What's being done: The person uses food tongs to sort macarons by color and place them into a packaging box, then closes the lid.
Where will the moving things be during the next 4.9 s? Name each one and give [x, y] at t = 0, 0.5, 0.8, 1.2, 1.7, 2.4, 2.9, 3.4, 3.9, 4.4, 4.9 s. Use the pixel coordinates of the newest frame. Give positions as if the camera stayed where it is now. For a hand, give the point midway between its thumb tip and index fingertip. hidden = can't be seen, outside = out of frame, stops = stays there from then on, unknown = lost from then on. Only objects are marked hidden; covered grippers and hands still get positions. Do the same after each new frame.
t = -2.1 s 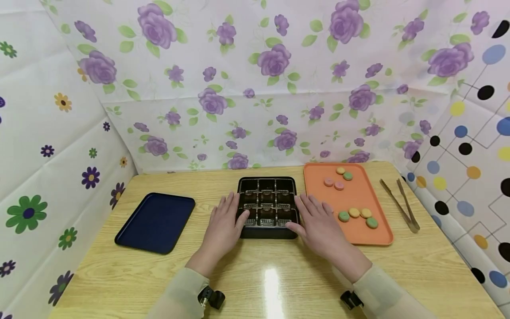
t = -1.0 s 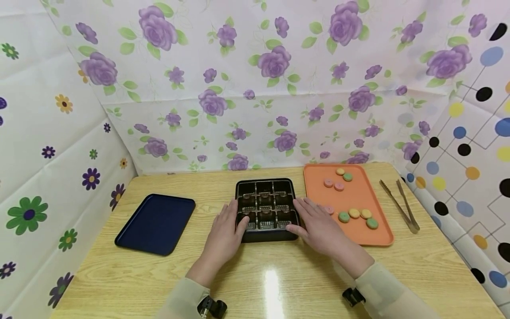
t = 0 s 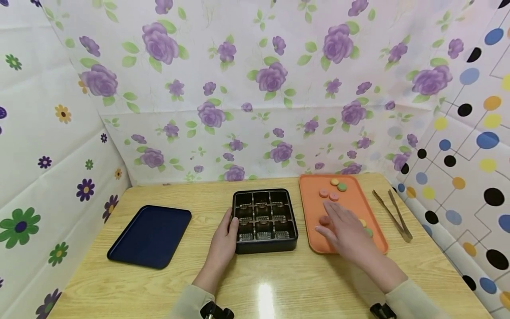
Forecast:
metal food tongs: [396, 218] [396, 218] [396, 218] [396, 218] [396, 218] [392, 216] [392, 215] [390, 213] [392, 213] [379, 203] [358, 206]
right hand: [316, 212] [342, 207] [354, 204] [369, 206] [381, 208] [391, 211] [392, 213] [396, 214] [400, 218] [383, 206] [364, 207]

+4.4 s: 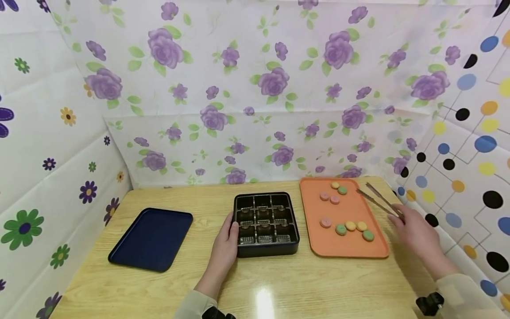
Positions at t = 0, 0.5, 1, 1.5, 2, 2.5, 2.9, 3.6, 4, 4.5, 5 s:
metal food tongs: [382, 203] [363, 205] [359, 206] [357, 206] [357, 206] [357, 205] [348, 206] [331, 207] [313, 218] [308, 230] [306, 230]
pink macaron: [335, 199] [335, 199] [335, 199] [335, 199] [335, 199] [337, 196] [329, 197] [311, 200] [293, 216] [286, 230] [284, 231]
right hand: [384, 209] [365, 210] [360, 210] [358, 210] [358, 210] [361, 210] [354, 211] [338, 212] [323, 222] [317, 229] [315, 231]

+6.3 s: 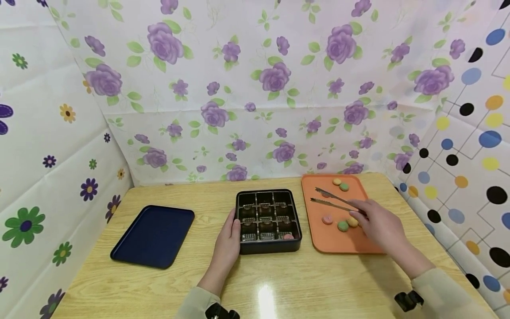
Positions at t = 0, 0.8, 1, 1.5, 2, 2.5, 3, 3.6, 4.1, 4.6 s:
metal food tongs: [339, 201] [348, 198] [348, 199] [347, 199] [346, 198] [346, 198] [342, 196] [325, 201] [310, 206] [308, 212]
pink macaron: [326, 193] [326, 193] [326, 193] [326, 193] [326, 192] [327, 191] [322, 188] [303, 194] [288, 202] [285, 211]
right hand: [343, 207] [351, 203] [350, 204] [348, 204] [349, 203] [349, 203] [346, 201] [330, 205] [317, 209] [314, 214]

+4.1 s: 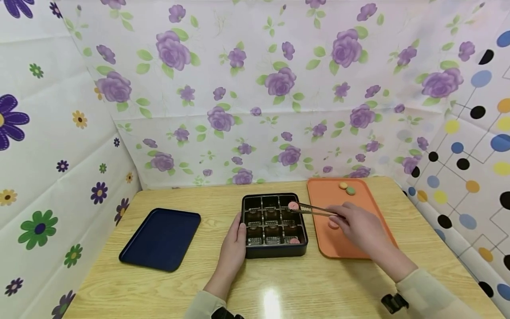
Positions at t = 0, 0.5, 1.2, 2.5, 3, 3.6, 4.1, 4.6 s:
metal food tongs: [316, 210] [314, 216] [313, 216] [346, 213] [355, 218] [359, 226] stops
pink macaron: [293, 206] [291, 214] [291, 222] stops
right hand: [323, 213] [320, 218] [320, 218] [352, 218] [359, 223] [361, 229] stops

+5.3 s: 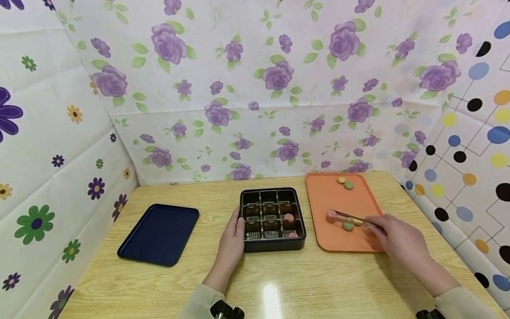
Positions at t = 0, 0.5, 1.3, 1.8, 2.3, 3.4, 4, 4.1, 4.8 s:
metal food tongs: [356, 221] [349, 213] [327, 198] [312, 195] [306, 196] [304, 196] [320, 190] [324, 188] [349, 182]
pink macaron: [332, 214] [326, 207] [305, 193] [291, 191] [287, 194] [285, 204] stops
right hand: [358, 223] [354, 216] [332, 202] [319, 198] [313, 199] [312, 199] [324, 194] [329, 194] [352, 190]

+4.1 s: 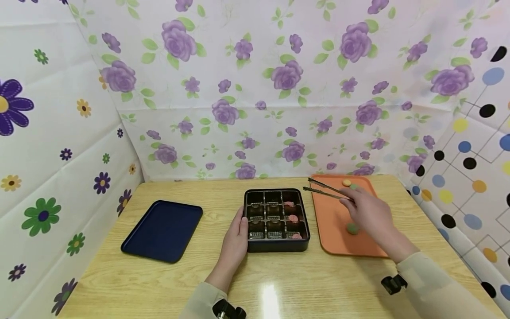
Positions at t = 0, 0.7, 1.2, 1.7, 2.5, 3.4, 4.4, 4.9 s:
metal food tongs: [330, 190] [356, 185] [367, 187] [370, 190] [373, 193] [371, 194] [363, 191] [345, 191]
green macaron: [354, 186] [354, 186] [354, 186] [354, 186] [354, 186] [355, 187] [344, 183] [324, 183]
right hand: [334, 196] [358, 193] [371, 193] [375, 198] [376, 200] [377, 201] [367, 198] [349, 197]

